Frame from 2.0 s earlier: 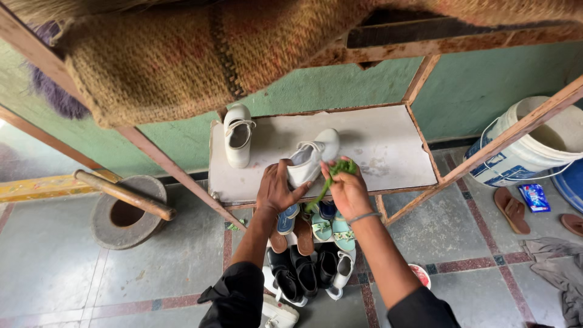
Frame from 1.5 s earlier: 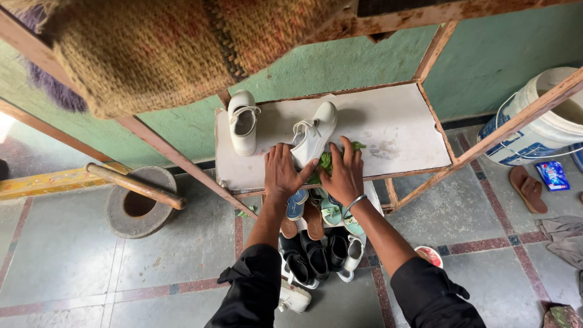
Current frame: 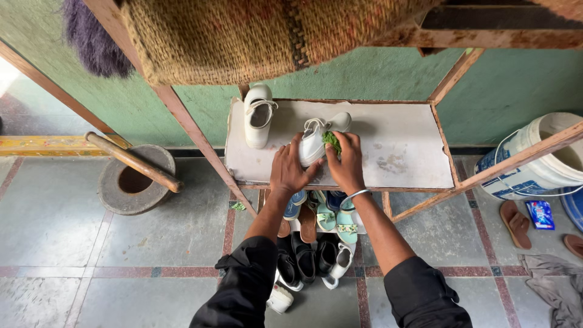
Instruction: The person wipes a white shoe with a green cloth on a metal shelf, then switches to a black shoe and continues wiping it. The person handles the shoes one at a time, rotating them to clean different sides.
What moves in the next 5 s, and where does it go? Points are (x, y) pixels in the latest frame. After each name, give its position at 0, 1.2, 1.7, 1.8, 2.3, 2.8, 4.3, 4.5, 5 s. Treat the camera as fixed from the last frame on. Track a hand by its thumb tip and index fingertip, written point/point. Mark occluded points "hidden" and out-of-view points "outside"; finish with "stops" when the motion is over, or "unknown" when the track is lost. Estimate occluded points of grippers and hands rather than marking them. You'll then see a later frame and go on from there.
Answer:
white lace-up shoe: (319, 138) (332, 140) (330, 137) (330, 138) (324, 144) (331, 143) stops
green cloth: (332, 142) (312, 162) (311, 159) (308, 162) (331, 140) (315, 162) (346, 144) (327, 155) (363, 127)
left hand: (322, 159)/(300, 132) (317, 166)/(305, 145) (312, 168)/(305, 147) (315, 170)/(305, 144) (319, 171)/(305, 148) (316, 175)/(311, 133) (319, 171)/(311, 138) stops
right hand: (329, 146)/(333, 131) (311, 168)/(313, 164) (314, 173)/(313, 169) (315, 178)/(313, 176) (338, 141)/(336, 138) (327, 162)/(323, 152) (352, 147)/(348, 138) (334, 158)/(329, 148) (367, 129)/(365, 123)

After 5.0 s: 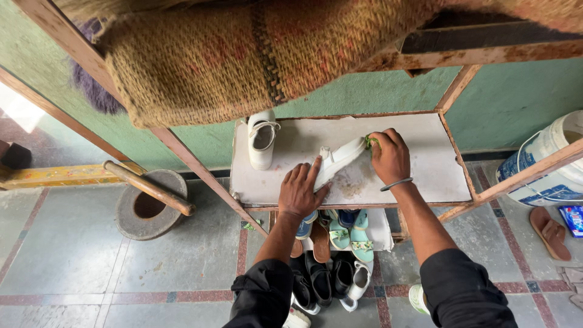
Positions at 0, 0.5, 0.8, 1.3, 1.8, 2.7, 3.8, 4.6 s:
white lace-up shoe: (338, 159) (335, 160) (337, 160) (335, 172) (338, 172) stops
green cloth: (369, 142) (356, 159) (366, 154) (342, 174) (347, 177) (356, 183) (380, 176) (375, 176)
right hand: (374, 143)/(371, 137) (368, 153)/(364, 146) (374, 143)/(374, 138) (345, 179)/(343, 173) (356, 176)/(354, 167) (362, 175)/(360, 169) (385, 172)/(385, 160) (381, 172)/(380, 163)

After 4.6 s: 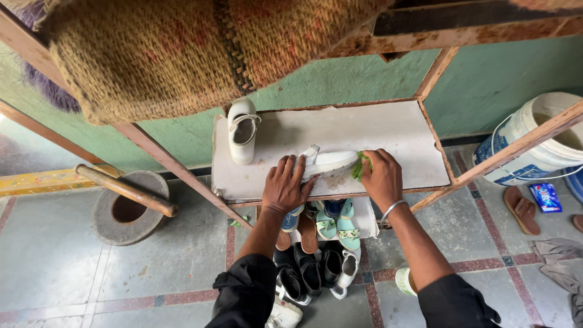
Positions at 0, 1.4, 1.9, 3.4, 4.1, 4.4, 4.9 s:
green cloth: (360, 166) (346, 155) (328, 168) (325, 186) (322, 186) (323, 186) (329, 180)
left hand: (313, 179)/(301, 154) (311, 179)/(298, 155) (311, 181)/(299, 155) (306, 183)/(302, 152) (312, 186)/(304, 153) (307, 184)/(302, 161) (310, 181)/(301, 170)
right hand: (365, 162)/(363, 152) (350, 157)/(346, 149) (325, 165)/(325, 162) (340, 167)/(339, 160) (329, 172)/(331, 169) (338, 175)/(336, 172) (339, 169)/(342, 157)

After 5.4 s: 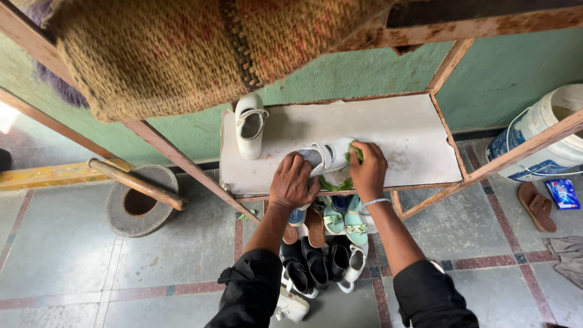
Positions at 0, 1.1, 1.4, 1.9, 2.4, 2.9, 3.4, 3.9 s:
green cloth: (350, 164) (345, 165) (346, 170) (343, 175) (332, 174) (320, 175) (332, 179) (331, 176)
left hand: (315, 181)/(307, 167) (316, 179)/(307, 168) (316, 179)/(307, 167) (315, 178)/(307, 167) (315, 179)/(309, 154) (314, 182)/(309, 153) (317, 180)/(311, 157) (322, 183)/(315, 156)
right hand: (344, 156)/(343, 150) (343, 136)/(338, 134) (356, 142)/(353, 139) (345, 164)/(347, 156) (329, 172)/(339, 170) (319, 167)/(326, 162) (332, 184)/(335, 176) (328, 181)/(335, 164)

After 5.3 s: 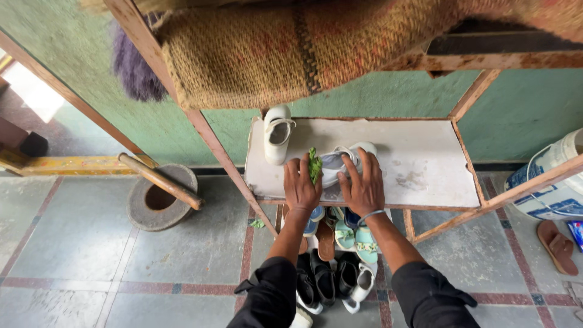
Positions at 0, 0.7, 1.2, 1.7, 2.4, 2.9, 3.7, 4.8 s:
white lace-up shoe: (342, 162) (343, 162) (347, 159) (345, 157) (347, 160) (350, 157) (345, 143) (338, 144)
green cloth: (314, 166) (322, 175) (314, 170) (317, 163) (338, 186) (334, 176) (330, 172) (333, 184)
left hand: (319, 171)/(308, 153) (326, 185)/(324, 173) (309, 184)/(321, 170) (315, 175)/(321, 163) (334, 194)/(336, 187) (329, 180)/(329, 172) (328, 173)/(327, 164) (335, 200)/(327, 185)

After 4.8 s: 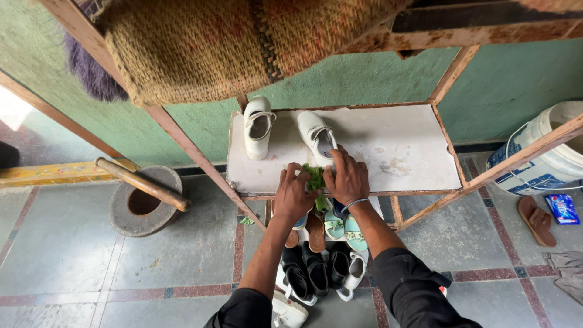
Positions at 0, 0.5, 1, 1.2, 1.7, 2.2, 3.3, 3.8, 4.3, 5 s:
green cloth: (314, 179) (307, 158) (323, 167) (310, 154) (326, 165) (321, 165) (321, 151) (318, 158) (311, 156) (318, 150)
left hand: (316, 194)/(308, 179) (308, 155)/(299, 148) (324, 178)/(322, 167) (311, 159)/(307, 147) (323, 175)/(320, 156) (316, 172)/(317, 157) (316, 155)/(316, 146) (316, 161)/(311, 151) (312, 158)/(306, 150) (315, 158)/(312, 146)

